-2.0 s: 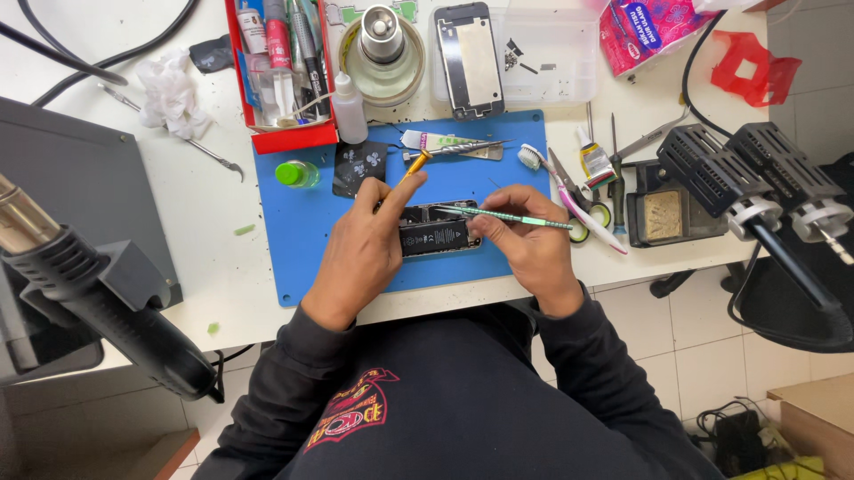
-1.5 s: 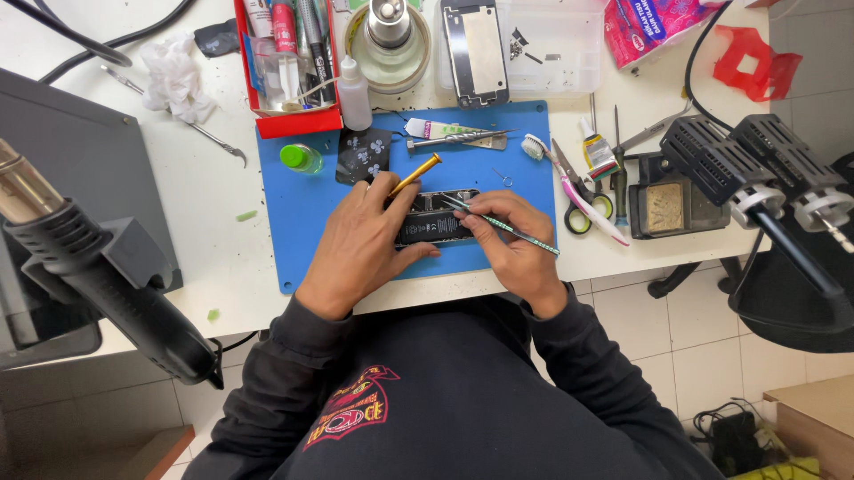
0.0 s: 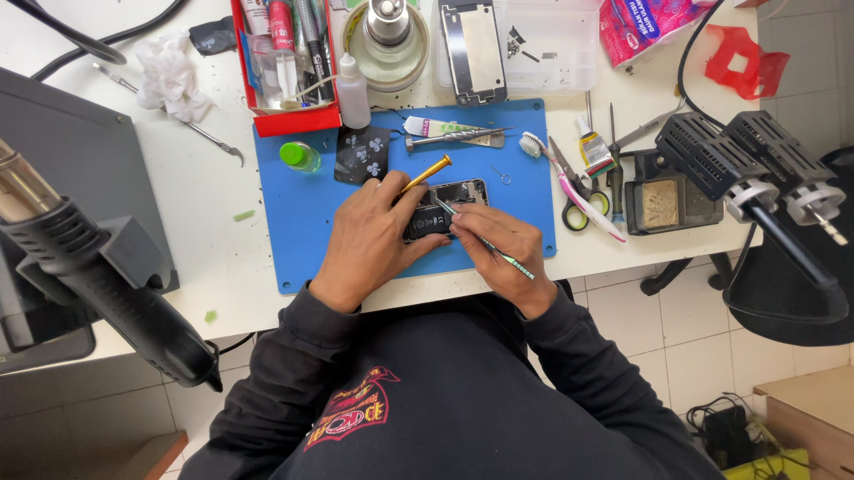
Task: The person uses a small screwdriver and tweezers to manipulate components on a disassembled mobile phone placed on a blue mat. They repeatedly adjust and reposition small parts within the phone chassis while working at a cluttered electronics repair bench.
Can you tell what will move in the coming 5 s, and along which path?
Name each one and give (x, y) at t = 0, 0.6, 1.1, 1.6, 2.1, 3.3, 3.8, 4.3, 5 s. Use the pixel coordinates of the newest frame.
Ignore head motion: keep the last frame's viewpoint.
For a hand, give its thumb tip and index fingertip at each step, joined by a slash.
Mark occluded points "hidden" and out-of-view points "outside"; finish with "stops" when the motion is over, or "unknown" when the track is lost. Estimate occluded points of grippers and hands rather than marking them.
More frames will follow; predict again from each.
gold screwdriver: (423, 176) (420, 176) (422, 178) (423, 177) (421, 176) (422, 172) (417, 167) (411, 157) (393, 179)
green-patterned metal tweezers: (486, 240) (484, 240) (474, 250) (471, 252) (476, 246) (476, 249) (477, 248) (486, 234) (480, 239)
left hand: (441, 236)/(424, 190) (440, 235)/(421, 188) (440, 237)/(422, 190) (443, 236)/(423, 190) (442, 239)/(423, 189) (444, 238)/(425, 187) (442, 237)/(420, 184) (415, 198)/(411, 188) (394, 208)/(402, 196)

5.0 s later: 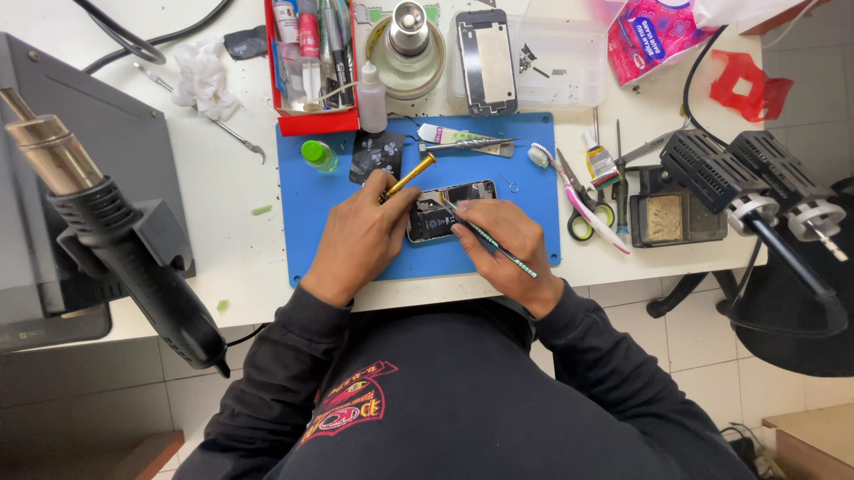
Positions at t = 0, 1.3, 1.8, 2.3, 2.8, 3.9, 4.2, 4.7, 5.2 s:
green-patterned metal tweezers: (488, 239) (467, 255) (485, 224) (487, 174) (483, 166) (476, 159) (477, 165) (495, 170) (486, 195)
left hand: (406, 207)/(414, 195) (436, 240)/(416, 196) (429, 244)/(417, 191) stops
right hand: (455, 226)/(457, 215) (440, 240)/(434, 231) (450, 218)/(452, 207) (452, 195)/(450, 191) (449, 183)/(448, 186) (446, 175)/(445, 179) (447, 186)/(445, 189) (457, 177)/(457, 173) (448, 202)/(449, 199)

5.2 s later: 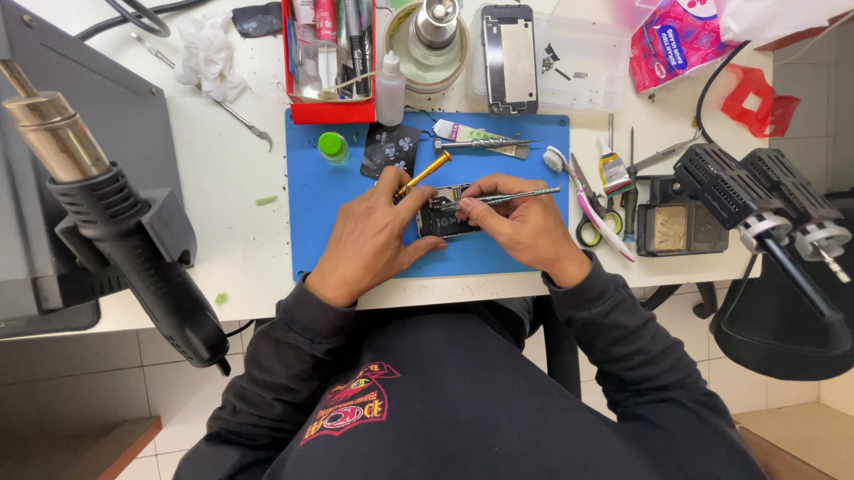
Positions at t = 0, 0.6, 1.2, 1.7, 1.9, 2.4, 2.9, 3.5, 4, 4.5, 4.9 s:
green-patterned metal tweezers: (502, 197) (511, 198) (499, 210) (495, 210) (493, 213) (495, 211) (496, 209) (497, 216) (497, 218) stops
left hand: (438, 242)/(433, 192) (434, 237)/(427, 213) (433, 238)/(432, 197) stops
right hand: (463, 203)/(463, 199) (472, 201)/(474, 185) (465, 205)/(465, 196) (460, 206)/(463, 198) (458, 208)/(461, 201) (460, 207)/(462, 200) (461, 204)/(462, 193) (463, 213)/(463, 204) stops

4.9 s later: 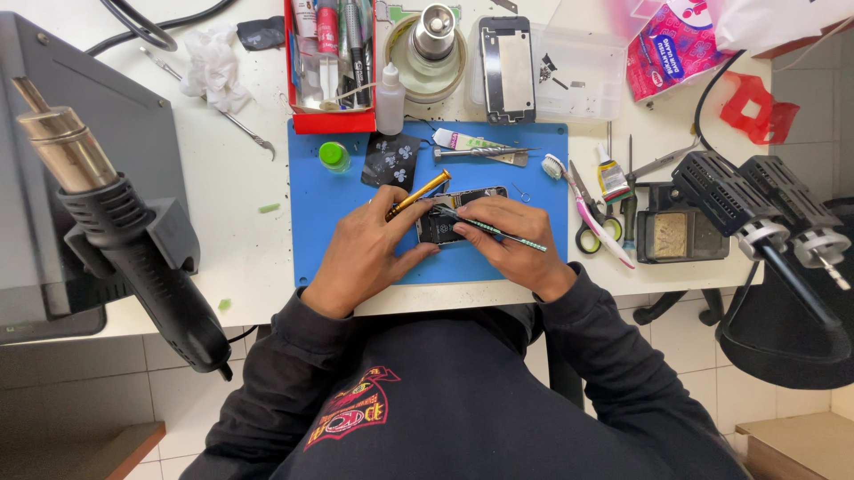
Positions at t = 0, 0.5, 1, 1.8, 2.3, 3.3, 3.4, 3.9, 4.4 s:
gold screwdriver: (418, 195) (417, 195) (419, 193) (420, 202) (423, 200) (452, 197) (453, 198) (414, 188) (408, 194)
green-patterned metal tweezers: (492, 231) (492, 229) (501, 229) (635, 179) (622, 125) (613, 170) (616, 184) (556, 229) (498, 235)
small metal bracket: hidden hidden hidden (572, 127) (583, 82) stops
left hand: (433, 244)/(432, 203) (432, 242)/(432, 203) (433, 242)/(432, 202) (437, 248)/(428, 215) (438, 246)/(426, 217) (465, 239)/(452, 214) (464, 239)/(453, 215) (403, 221)/(418, 211) (408, 224)/(413, 213)
right hand: (458, 223)/(458, 216) (459, 221)/(458, 215) (465, 221)/(465, 216) (607, 151)/(611, 150) (602, 100)/(607, 96) (588, 141)/(597, 139) (584, 154)/(595, 150) (520, 214)/(528, 209) (468, 229)/(471, 217)

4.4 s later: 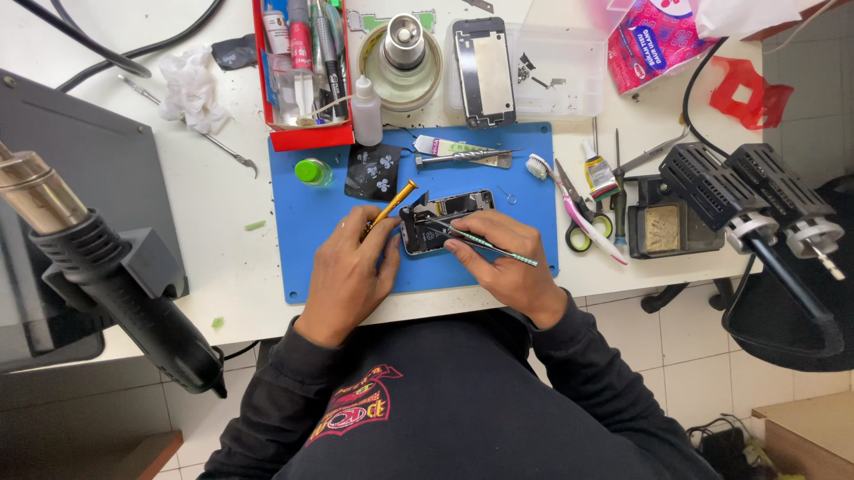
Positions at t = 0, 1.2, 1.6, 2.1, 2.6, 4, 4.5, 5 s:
green-patterned metal tweezers: (480, 243) (458, 243) (450, 256) (439, 276) (449, 270) (451, 275) (453, 277) (466, 275)
right hand: (450, 238)/(453, 226) (437, 233)/(438, 227) (433, 238)/(432, 234) (428, 252)/(422, 245) (433, 245)/(428, 237) (430, 248)/(426, 236) (428, 250)/(424, 242) (437, 248)/(438, 236)

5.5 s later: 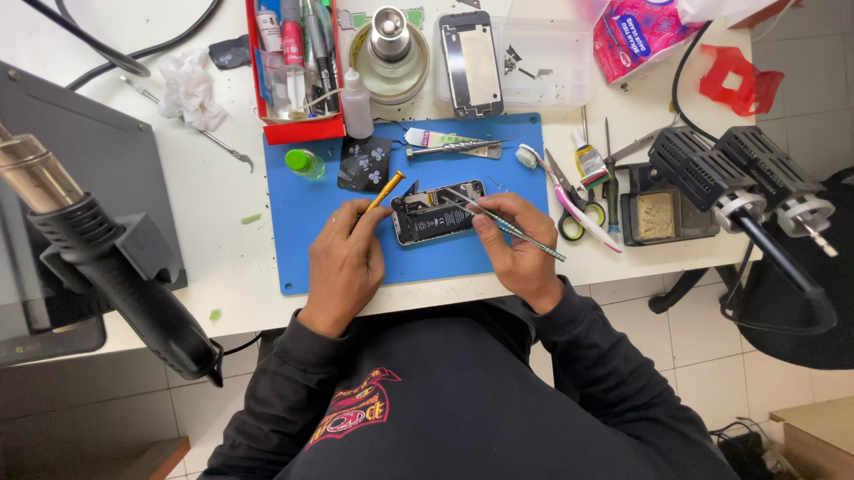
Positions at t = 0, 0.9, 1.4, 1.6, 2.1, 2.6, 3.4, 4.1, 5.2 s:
gold screwdriver: (382, 195) (392, 178) (413, 177) (417, 186) (484, 193) (510, 183) (449, 220) hidden hidden
green-patterned metal tweezers: (504, 225) (518, 187) (504, 183) stops
left hand: (366, 229)/(389, 211) (379, 207)/(390, 174) (395, 203)/(411, 167) (400, 211)/(416, 178) (462, 214)/(478, 187) (382, 206)/(395, 186) (400, 242)/(398, 199) (400, 243)/(398, 201) (416, 255)/(410, 241)
right hand: (476, 215)/(479, 204) (509, 218)/(521, 192) (508, 210)/(519, 187) (508, 194)/(516, 182) (483, 194)/(478, 187) (523, 173)/(515, 176) (431, 230)/(444, 187) (404, 252)/(402, 240) (404, 249)/(382, 239)

